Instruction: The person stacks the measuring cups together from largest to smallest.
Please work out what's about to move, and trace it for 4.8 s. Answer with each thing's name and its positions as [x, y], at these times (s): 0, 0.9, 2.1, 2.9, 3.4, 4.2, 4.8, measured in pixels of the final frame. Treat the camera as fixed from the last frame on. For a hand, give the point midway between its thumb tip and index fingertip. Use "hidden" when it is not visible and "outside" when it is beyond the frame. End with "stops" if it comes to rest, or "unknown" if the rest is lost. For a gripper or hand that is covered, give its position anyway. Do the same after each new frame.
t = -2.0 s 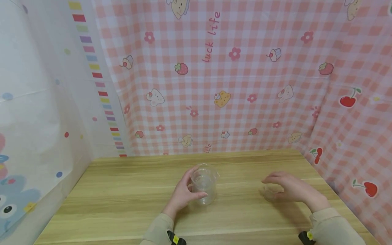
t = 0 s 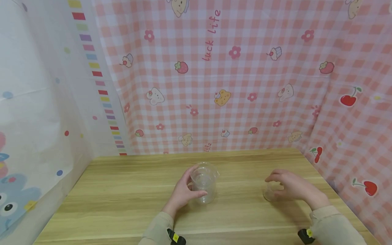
small clear plastic measuring cup: [271, 191] [265, 188] [250, 183] [242, 178] [236, 173] [229, 166] [222, 162]
right hand: [265, 185] [259, 182] [245, 178] [237, 173] [232, 168] [225, 162] [218, 158]

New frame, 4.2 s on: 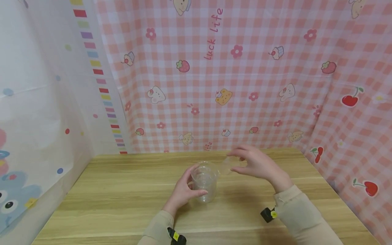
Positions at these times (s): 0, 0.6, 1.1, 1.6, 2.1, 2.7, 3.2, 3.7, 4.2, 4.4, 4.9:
small clear plastic measuring cup: [230, 165] [223, 161] [215, 164] [210, 169] [207, 172] [206, 175] [205, 177] stops
right hand: [226, 161] [219, 158] [211, 160] [207, 165] [205, 168] [203, 171] [201, 173] [199, 176] stops

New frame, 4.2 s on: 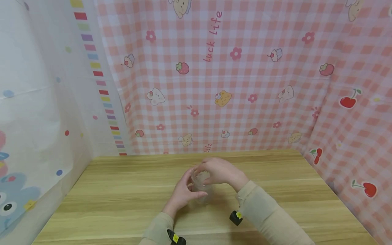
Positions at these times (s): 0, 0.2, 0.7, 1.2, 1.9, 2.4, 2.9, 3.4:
right hand: [198, 177] [198, 178] [198, 178] [198, 178] [198, 177] [198, 177] [200, 174] [207, 171]

